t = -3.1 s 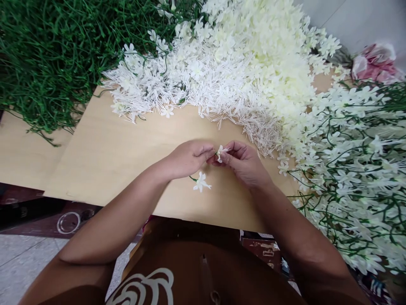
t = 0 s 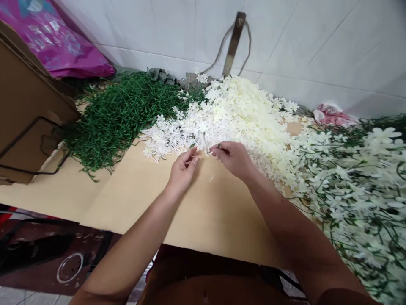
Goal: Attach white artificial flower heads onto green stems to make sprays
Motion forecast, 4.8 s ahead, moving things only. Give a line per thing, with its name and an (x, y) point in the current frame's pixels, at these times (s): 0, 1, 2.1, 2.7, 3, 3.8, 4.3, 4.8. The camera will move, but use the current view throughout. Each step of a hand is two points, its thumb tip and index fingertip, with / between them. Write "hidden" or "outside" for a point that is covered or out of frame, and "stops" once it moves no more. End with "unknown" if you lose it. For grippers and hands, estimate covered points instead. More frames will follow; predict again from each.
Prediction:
forked green stem: (193, 150) (207, 188) stops
white flower head: hidden hidden (214, 142) (224, 162) (224, 161) (229, 163) (226, 162) (226, 165)
left hand: (200, 156)/(197, 148) (204, 159)/(206, 161) (213, 141)/(212, 141) (223, 160)/(221, 161) (223, 161)/(221, 162) (227, 165)/(225, 162) (231, 163)/(223, 160) (232, 166)/(224, 163)
right hand: (213, 150)/(213, 157) (238, 156)/(239, 158) (238, 156)/(237, 155) (227, 161)/(228, 162) (228, 162)/(227, 166) (233, 163)/(234, 162) (227, 164)/(231, 165) (230, 166)/(232, 166)

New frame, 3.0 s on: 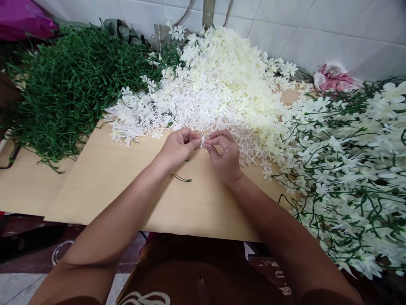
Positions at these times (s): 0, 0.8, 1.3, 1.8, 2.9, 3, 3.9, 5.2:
white flower head: (202, 141) (207, 143) (203, 142) (202, 146) (201, 149) (201, 152) (199, 156) (197, 155)
left hand: (202, 142)/(198, 143) (205, 146)/(204, 142) (208, 143)/(200, 140) (209, 146)/(201, 143) (204, 150)/(197, 150) (200, 153)/(194, 154) (195, 157)/(194, 161) (197, 154)/(192, 160)
right hand: (206, 142)/(206, 147) (209, 143)/(213, 142) (205, 144)/(210, 145) (204, 146)/(209, 146) (197, 151)/(205, 150) (196, 153)/(204, 152) (198, 155)/(202, 158) (195, 155)/(200, 155)

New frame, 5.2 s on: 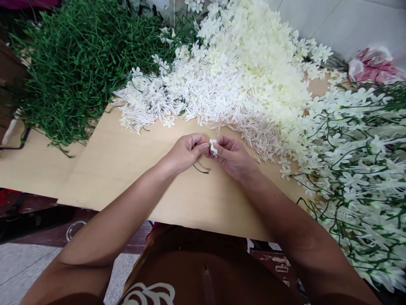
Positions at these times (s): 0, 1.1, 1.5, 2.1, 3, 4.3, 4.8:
forked green stem: (199, 168) (194, 171) (201, 168) (199, 167) (199, 166) (188, 152) (188, 152)
white flower head: (213, 147) (213, 148) (213, 146) (209, 150) (206, 152) stops
left hand: (212, 146)/(207, 153) (216, 143)/(206, 157) (220, 144)/(203, 157) (218, 143)/(202, 159) (214, 142)/(200, 156) (152, 86)/(157, 92) (226, 113)/(217, 112)
right hand: (213, 147)/(215, 147) (212, 146)/(215, 147) (210, 147)/(216, 149) (206, 149)/(212, 151) (206, 150)/(211, 152) (223, 142)/(222, 142) (230, 128)/(225, 121)

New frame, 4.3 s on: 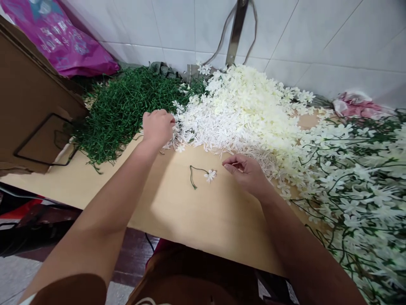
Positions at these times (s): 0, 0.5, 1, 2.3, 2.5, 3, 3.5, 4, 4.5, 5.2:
forked green stem: (193, 172) (193, 172) (193, 172) (193, 172) (193, 172) (193, 172) (193, 172) (197, 179) (202, 185) (201, 185)
white flower head: (210, 175) (210, 175) (210, 175) (210, 175) (210, 175) (210, 175) (210, 175) (210, 173) (217, 187) (210, 191)
white flower head: hidden hidden hidden (179, 146) (182, 146) (223, 158) (221, 161) (224, 162) (222, 166) (219, 168)
left hand: (171, 122)/(174, 126) (225, 143)/(218, 141) (201, 134)/(201, 133) (176, 148)/(179, 150) (183, 145)/(183, 144) (226, 160)/(220, 155) (225, 163)/(219, 157) (208, 169)/(209, 168) (213, 170)/(211, 172) (218, 169)/(212, 171)
right hand: (225, 165)/(223, 165) (227, 154)/(225, 148) (229, 153)/(231, 154) (222, 160)/(225, 160) (222, 159)/(225, 160) (225, 159)/(228, 162) (225, 161)/(224, 165) (223, 162)/(228, 163) (223, 165)/(225, 166) (217, 167)/(224, 169)

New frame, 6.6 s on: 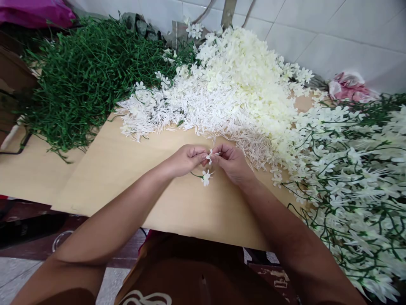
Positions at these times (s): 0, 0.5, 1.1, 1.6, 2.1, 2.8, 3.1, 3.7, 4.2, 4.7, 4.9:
left hand: (219, 156)/(204, 165) (217, 158)/(202, 168) (214, 157)/(214, 166) (212, 159)/(210, 167) (202, 136)/(204, 143) (225, 110)/(227, 112) (216, 101)/(217, 103) (198, 116)/(199, 118) (193, 117)/(194, 115) (200, 115)/(194, 122) (209, 125)/(206, 126)
right hand: (206, 158)/(212, 156) (199, 162)/(209, 162) (272, 146)/(267, 139) (193, 130)/(190, 123) (223, 126)/(226, 122) (236, 142)/(234, 141) (233, 146)/(231, 147) (235, 139)/(235, 140) (229, 138)/(229, 139) (223, 134)/(226, 135) (218, 127)/(222, 128)

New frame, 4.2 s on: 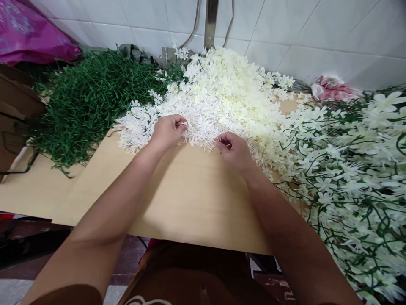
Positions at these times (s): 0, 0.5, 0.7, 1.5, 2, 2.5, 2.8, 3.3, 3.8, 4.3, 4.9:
white flower head: hidden hidden (193, 130) (195, 140) (197, 141) (198, 141) (198, 140) (199, 144) (199, 146) (209, 145) (208, 154)
forked green stem: hidden hidden hidden hidden hidden hidden hidden hidden (139, 110) (175, 136) (195, 166)
left hand: (184, 127)/(184, 126) (189, 126)/(184, 133) (197, 134)/(195, 135) (201, 145)/(195, 138) (197, 147)/(199, 137) (197, 140)/(196, 142) (194, 141)/(193, 143) (141, 109)/(142, 111) (139, 102)/(136, 101) (176, 128)/(178, 131) (201, 158)/(203, 162)
right hand: (217, 144)/(217, 145) (210, 141)/(213, 142) (204, 136)/(208, 135) (197, 139)/(200, 140) (194, 141)/(201, 142) (198, 139)/(205, 139) (195, 141)/(203, 140) (193, 145)/(201, 144) (194, 145)/(201, 144) (207, 146)/(212, 145) (207, 155)/(211, 155)

